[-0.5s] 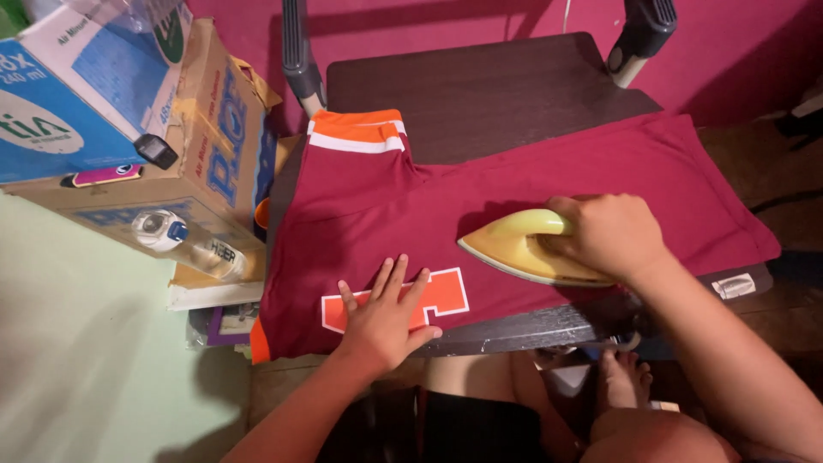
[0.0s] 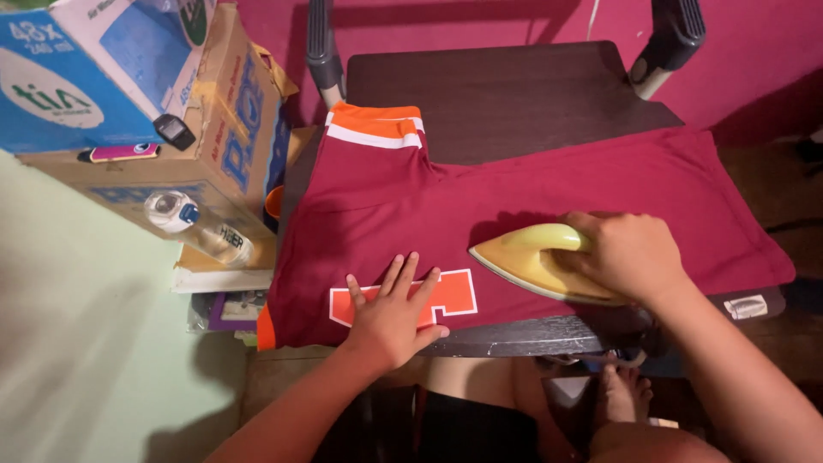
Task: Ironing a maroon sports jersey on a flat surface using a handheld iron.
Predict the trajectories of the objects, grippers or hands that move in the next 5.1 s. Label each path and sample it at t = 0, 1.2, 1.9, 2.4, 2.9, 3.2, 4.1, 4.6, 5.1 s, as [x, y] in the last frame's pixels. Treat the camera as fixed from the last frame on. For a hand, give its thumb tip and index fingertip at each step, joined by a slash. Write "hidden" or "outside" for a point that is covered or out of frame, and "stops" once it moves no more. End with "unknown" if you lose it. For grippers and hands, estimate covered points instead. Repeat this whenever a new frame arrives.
yellow clothes iron: [556, 262] [587, 224] [598, 231] stops
left hand: [447, 327]/[435, 270] [454, 324]/[437, 270] [458, 346]/[455, 303] [458, 349]/[455, 303] stops
right hand: [557, 258]/[565, 227] [550, 231]/[576, 201] [476, 276]/[470, 266] [472, 283]/[474, 263] [474, 285]/[477, 271] [474, 285]/[475, 268] [472, 286]/[470, 270] [474, 296]/[475, 278] [474, 294]/[468, 267]

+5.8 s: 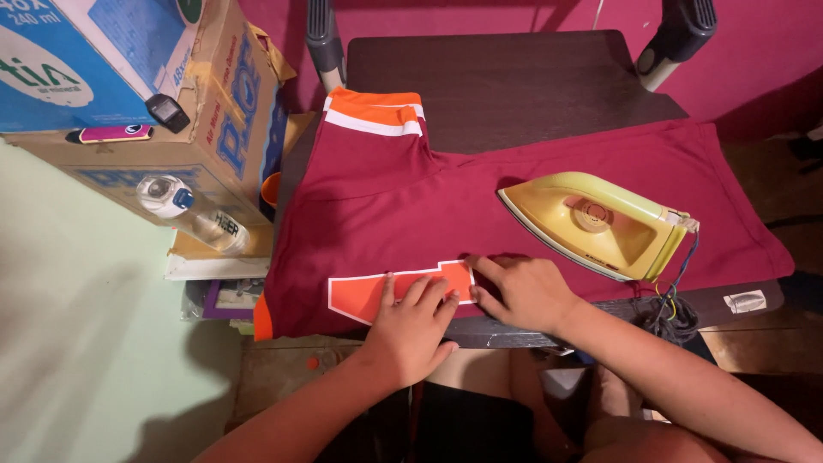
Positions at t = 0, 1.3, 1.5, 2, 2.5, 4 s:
yellow clothes iron: [598, 225] [600, 214] [554, 249] [536, 245] [576, 219] [567, 253]
left hand: [454, 346]/[452, 294] [439, 331]/[452, 306] [444, 339]/[452, 309] [446, 344]/[459, 312] [459, 358]/[459, 306] [451, 304]/[441, 258]
right hand: [474, 291]/[465, 256] [533, 237]/[588, 236] [494, 291]/[515, 223] [473, 272]/[516, 245] [511, 235]/[554, 221] [511, 283]/[541, 246]

